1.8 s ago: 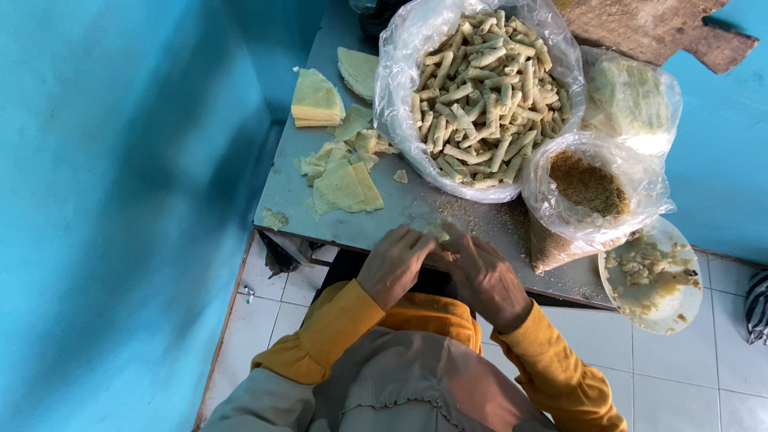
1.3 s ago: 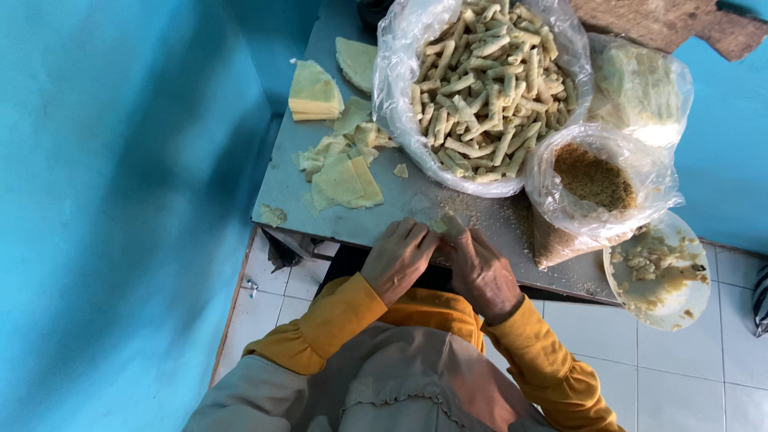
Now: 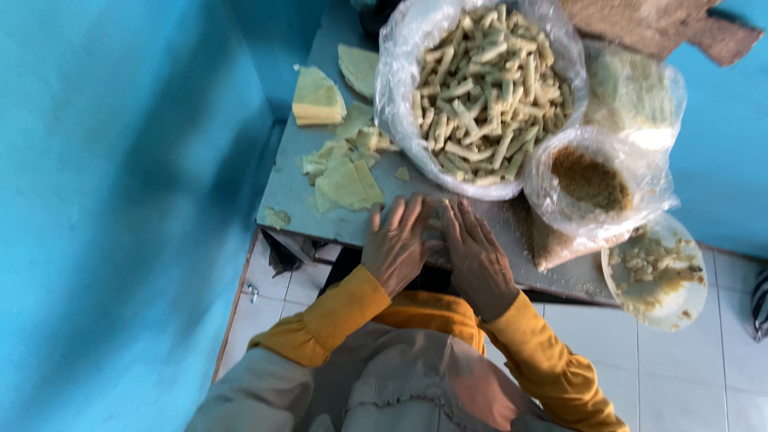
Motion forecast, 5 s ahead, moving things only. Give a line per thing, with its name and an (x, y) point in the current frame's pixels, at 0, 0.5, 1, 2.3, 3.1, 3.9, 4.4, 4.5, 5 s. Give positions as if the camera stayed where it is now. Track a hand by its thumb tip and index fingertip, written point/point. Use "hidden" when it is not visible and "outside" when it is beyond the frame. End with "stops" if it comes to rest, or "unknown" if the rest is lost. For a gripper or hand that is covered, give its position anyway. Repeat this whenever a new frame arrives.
pale yellow pastry wrapper: (342, 182) (342, 182) (362, 206) (449, 250) (448, 251) (444, 246) (446, 245) (446, 244) (448, 237)
left hand: (436, 243)/(424, 206) (316, 195)/(316, 167) (329, 211)/(349, 191) (433, 266)/(432, 255) (430, 265)/(427, 256) (429, 262)/(432, 255) (432, 267)/(439, 253) stops
right hand: (460, 246)/(452, 205) (476, 168)/(468, 132) (390, 207)/(371, 175) (523, 247)/(498, 234) (534, 192)/(550, 173) (477, 270)/(463, 247) (459, 275)/(465, 244) (452, 270)/(465, 233) (454, 261)/(461, 225)

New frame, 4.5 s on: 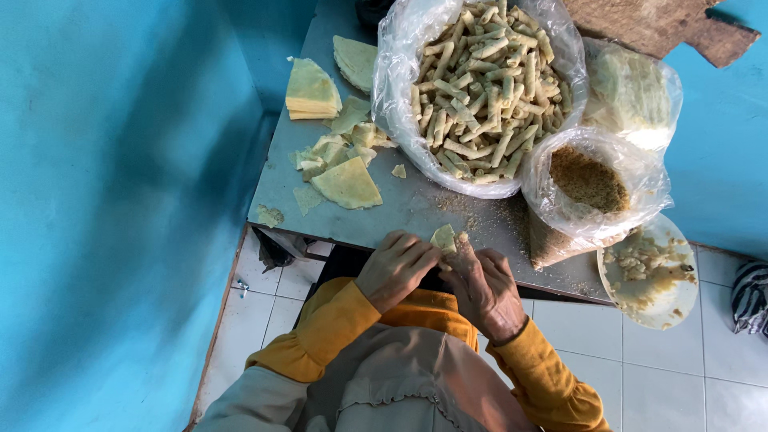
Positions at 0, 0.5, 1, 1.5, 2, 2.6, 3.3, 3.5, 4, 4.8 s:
pale yellow pastry wrapper: (348, 185) (348, 185) (348, 185) (348, 185) (348, 185) (348, 185) (392, 167) (451, 180) (443, 245) (442, 246)
left hand: (430, 262)/(435, 251) (432, 266)/(438, 253) (434, 247)/(439, 238) (435, 254)/(439, 241) (456, 249)/(444, 205) (325, 196)/(329, 168) (346, 217)/(349, 183) (361, 211)/(361, 186) (420, 265)/(420, 254) (418, 263)/(418, 250)
right hand: (450, 270)/(464, 234) (452, 261)/(460, 225) (459, 251)/(467, 212) (458, 248)/(466, 212) (464, 249)/(462, 215) (456, 183)/(449, 140) (433, 170)/(435, 141) (469, 203)/(476, 191) (458, 252)/(437, 224) (508, 239)/(491, 234)

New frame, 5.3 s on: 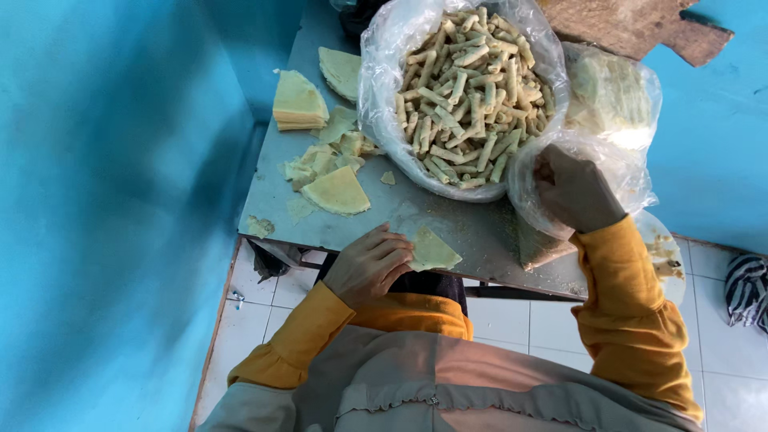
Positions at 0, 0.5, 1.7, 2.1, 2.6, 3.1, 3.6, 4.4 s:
left hand: (409, 268)/(407, 258) (408, 269)/(405, 259) (414, 266)/(419, 256) (415, 266)/(418, 255) (418, 245)/(418, 239) (415, 247)/(416, 237) (424, 256)/(428, 225) (303, 200)/(302, 173)
right hand: (538, 177)/(539, 164) (437, 246)/(435, 236) (440, 272)/(440, 243) (438, 254)/(435, 218) (440, 245)/(438, 199) (438, 239)/(438, 207) (439, 248)/(433, 214) (345, 208)/(337, 174)

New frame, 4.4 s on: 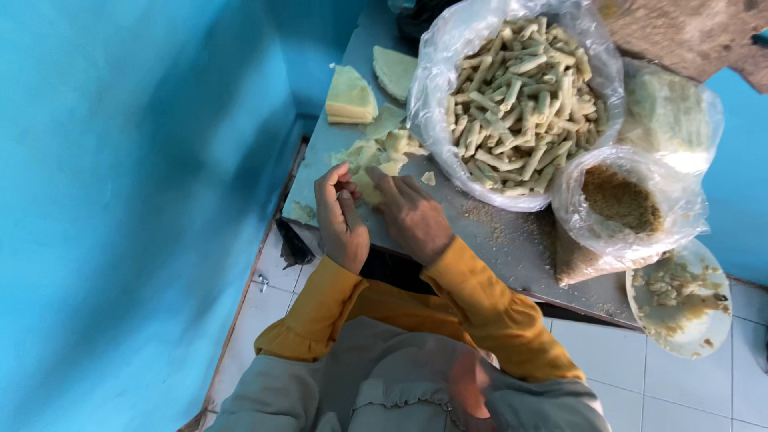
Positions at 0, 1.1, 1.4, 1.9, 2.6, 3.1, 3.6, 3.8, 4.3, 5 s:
pale yellow pastry wrapper: (368, 188) (451, 216) (458, 230) (467, 229) (462, 239) (501, 240) (460, 245) stops
pale yellow pastry wrapper: hidden hidden hidden hidden (451, 240) (406, 209) (380, 181) stops
left hand: (346, 192)/(349, 166) (453, 240)/(449, 214) (450, 242)/(445, 234) (457, 246)/(459, 249) (450, 249)/(445, 240) (400, 202)/(406, 191) (444, 275)/(448, 254) stops
right hand: (386, 203)/(383, 169) (466, 234)/(477, 213) (472, 247)/(486, 224) (470, 254)/(492, 231) (481, 255)/(499, 227) (518, 239)/(540, 221) (653, 296)/(644, 260) (673, 293)/(669, 263) (683, 288)/(664, 270) (487, 257)/(477, 228)

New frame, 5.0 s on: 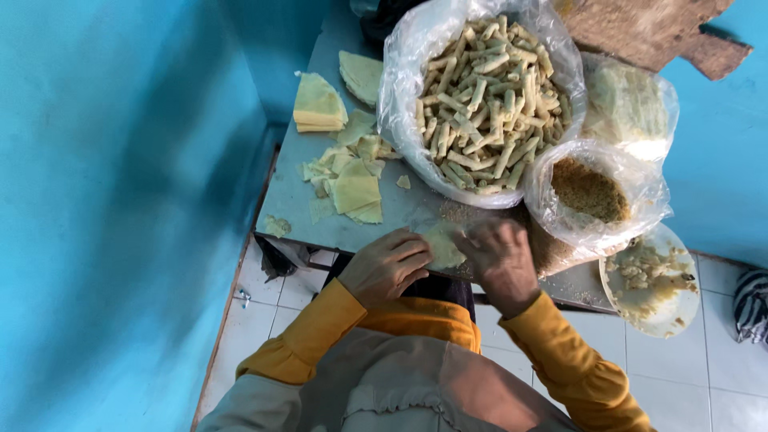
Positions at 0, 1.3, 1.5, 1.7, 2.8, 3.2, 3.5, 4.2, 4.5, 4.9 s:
pale yellow pastry wrapper: (440, 246) (446, 247) (444, 246) (444, 246) (443, 246) (443, 244) (442, 241) (445, 230) (444, 227) (443, 236)
left hand: (425, 275)/(430, 258) (426, 275)/(429, 258) (426, 275)/(428, 258) (425, 273)/(427, 258) (420, 251)/(414, 247) (427, 265)/(435, 251) (429, 260)/(436, 252) (426, 246)/(431, 236) (427, 238)/(428, 229) (425, 249)/(432, 239)
right hand: (467, 256)/(455, 228) (568, 208)/(547, 199) (563, 191)/(570, 169) (559, 193)/(565, 173) (467, 250)/(468, 236) (469, 255)/(464, 227) (453, 266)/(455, 226) (456, 243)/(454, 212) (458, 237)/(454, 215) (454, 243)/(455, 229)

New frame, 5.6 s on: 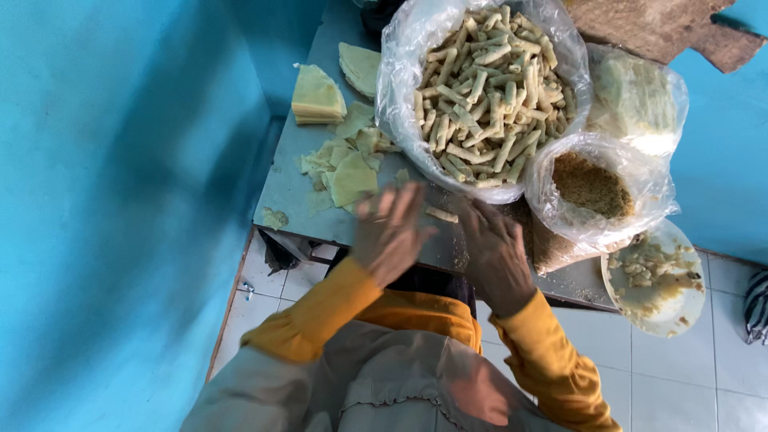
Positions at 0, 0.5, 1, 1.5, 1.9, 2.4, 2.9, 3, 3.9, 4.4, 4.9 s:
pale yellow pastry wrapper: (353, 179) (353, 179) (342, 184) (411, 192) (445, 221) (463, 241) (448, 219) (446, 232) (445, 242) stops
pale yellow pastry wrapper: hidden hidden hidden hidden (434, 228) (357, 175) (336, 190) stops
left hand: (431, 225)/(418, 189) (329, 197)/(335, 169) (323, 205)/(325, 168) (411, 218)/(399, 184) (413, 241)/(429, 208) (381, 209)/(382, 175) (433, 230)/(437, 225) (428, 235)/(435, 232) (411, 254)/(427, 247) (415, 261)/(430, 253) (417, 264)/(430, 255)
right hand: (469, 239)/(461, 195) (458, 205)/(452, 179) (355, 189)/(353, 165) (423, 215)/(429, 192) (457, 222)/(467, 203) (483, 233)/(486, 205) (482, 223)/(476, 215) (485, 235)/(474, 229) (645, 293)/(629, 283) (526, 253)/(502, 226) (467, 254)/(451, 228)

